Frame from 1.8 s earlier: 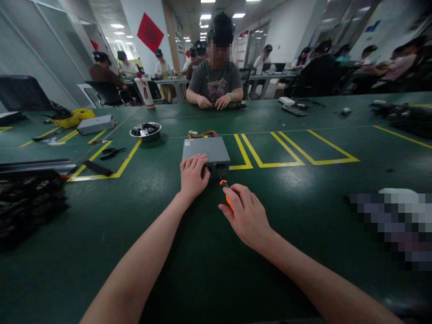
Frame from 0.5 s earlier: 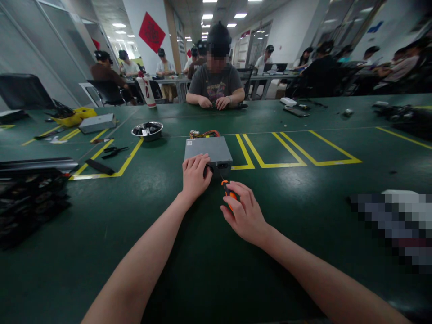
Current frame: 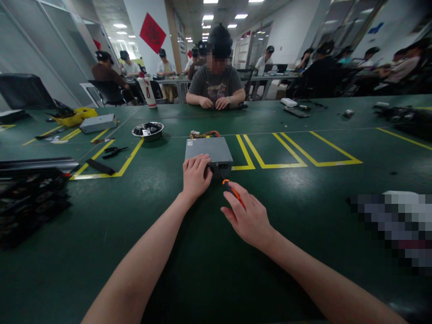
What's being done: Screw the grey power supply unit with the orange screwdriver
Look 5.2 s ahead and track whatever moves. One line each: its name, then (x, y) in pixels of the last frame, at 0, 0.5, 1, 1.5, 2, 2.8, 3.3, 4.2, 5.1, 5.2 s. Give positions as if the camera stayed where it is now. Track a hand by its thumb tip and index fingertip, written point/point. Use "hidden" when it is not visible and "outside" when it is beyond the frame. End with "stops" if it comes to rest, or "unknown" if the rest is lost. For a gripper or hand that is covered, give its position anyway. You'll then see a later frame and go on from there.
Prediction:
right hand: (226, 207)/(224, 194) (226, 206)/(223, 193) (226, 203)/(226, 192) (226, 202)/(225, 191) (231, 202)/(225, 197) (230, 198)/(229, 190) (228, 199)/(232, 185) (227, 205)/(224, 197) (231, 205)/(223, 199) (233, 206)/(223, 201)

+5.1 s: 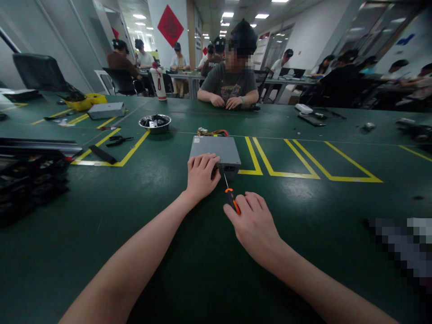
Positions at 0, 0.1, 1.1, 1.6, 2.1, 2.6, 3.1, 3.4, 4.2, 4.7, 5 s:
orange and black screwdriver: (230, 194) (230, 195) (232, 196) (245, 197) (247, 196) (247, 197) (247, 196) (248, 195) (249, 194) (252, 189) (248, 190)
right hand: (235, 213)/(227, 205) (237, 214)/(226, 207) (235, 214)/(228, 211) (247, 215)/(241, 211) (250, 214)/(244, 209) (249, 214)/(244, 211) (249, 213)/(243, 211) (247, 213)/(246, 208) (249, 212)/(253, 199) (256, 209)/(251, 202) (251, 210)/(246, 208)

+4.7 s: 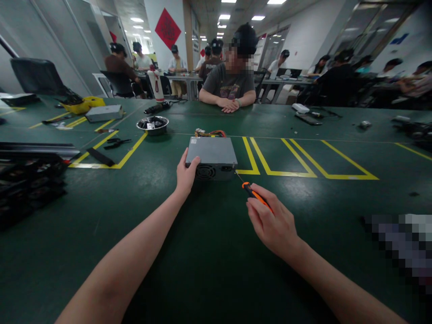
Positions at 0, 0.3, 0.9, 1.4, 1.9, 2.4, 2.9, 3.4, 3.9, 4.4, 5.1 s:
orange and black screwdriver: (248, 188) (244, 189) (244, 190) (239, 192) (244, 192) (240, 194) (242, 195) (241, 194) (243, 194) (244, 192) (242, 195)
left hand: (197, 158)/(189, 148) (197, 158)/(188, 148) (200, 160)/(204, 148) (212, 169)/(219, 163) stops
right hand: (252, 207)/(247, 201) (247, 209)/(242, 207) (246, 210)/(245, 205) (242, 213)/(235, 213) (247, 208)/(243, 202) (243, 209)/(237, 202) (245, 213)/(238, 206) (243, 211)/(237, 201) (249, 214)/(240, 208) (245, 206)/(246, 201) (244, 213)/(239, 210)

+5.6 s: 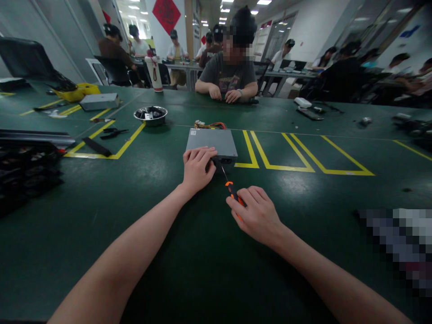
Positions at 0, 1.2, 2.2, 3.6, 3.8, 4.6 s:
orange and black screwdriver: (230, 187) (224, 180) (230, 180) stops
right hand: (235, 205)/(229, 201) (221, 196)/(220, 187) (227, 199)/(225, 188) (224, 201)/(224, 184) (229, 203)/(219, 190) (230, 204)/(218, 190)

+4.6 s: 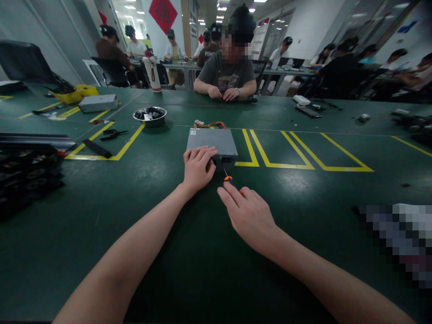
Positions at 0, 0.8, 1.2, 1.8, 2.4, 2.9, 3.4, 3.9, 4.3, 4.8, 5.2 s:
orange and black screwdriver: (228, 181) (230, 177) (229, 178) (228, 180) (227, 180) (228, 183) (228, 185) (237, 180) (227, 182) (227, 184) (251, 181)
right hand: (231, 202)/(219, 189) (232, 196)/(226, 180) (230, 198)/(224, 182) (234, 200)/(223, 189) (226, 201)/(219, 189) (230, 200)/(220, 189) (229, 207)/(221, 200) (234, 189)/(242, 175) (232, 196)/(228, 195) (231, 199)/(227, 197) (255, 194)/(254, 191)

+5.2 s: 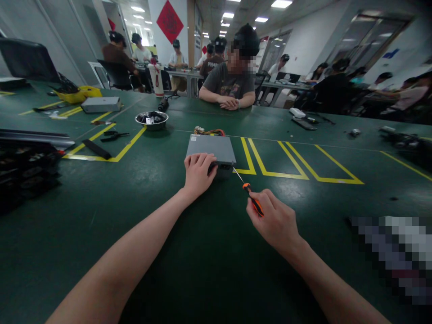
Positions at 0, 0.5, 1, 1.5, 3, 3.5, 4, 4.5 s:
right hand: (252, 202)/(251, 199) (252, 201)/(250, 197) (244, 206)/(240, 194) (250, 208)/(240, 198) (243, 206)/(243, 191) (251, 208)/(242, 199) (256, 201)/(255, 185) (247, 209)/(236, 196)

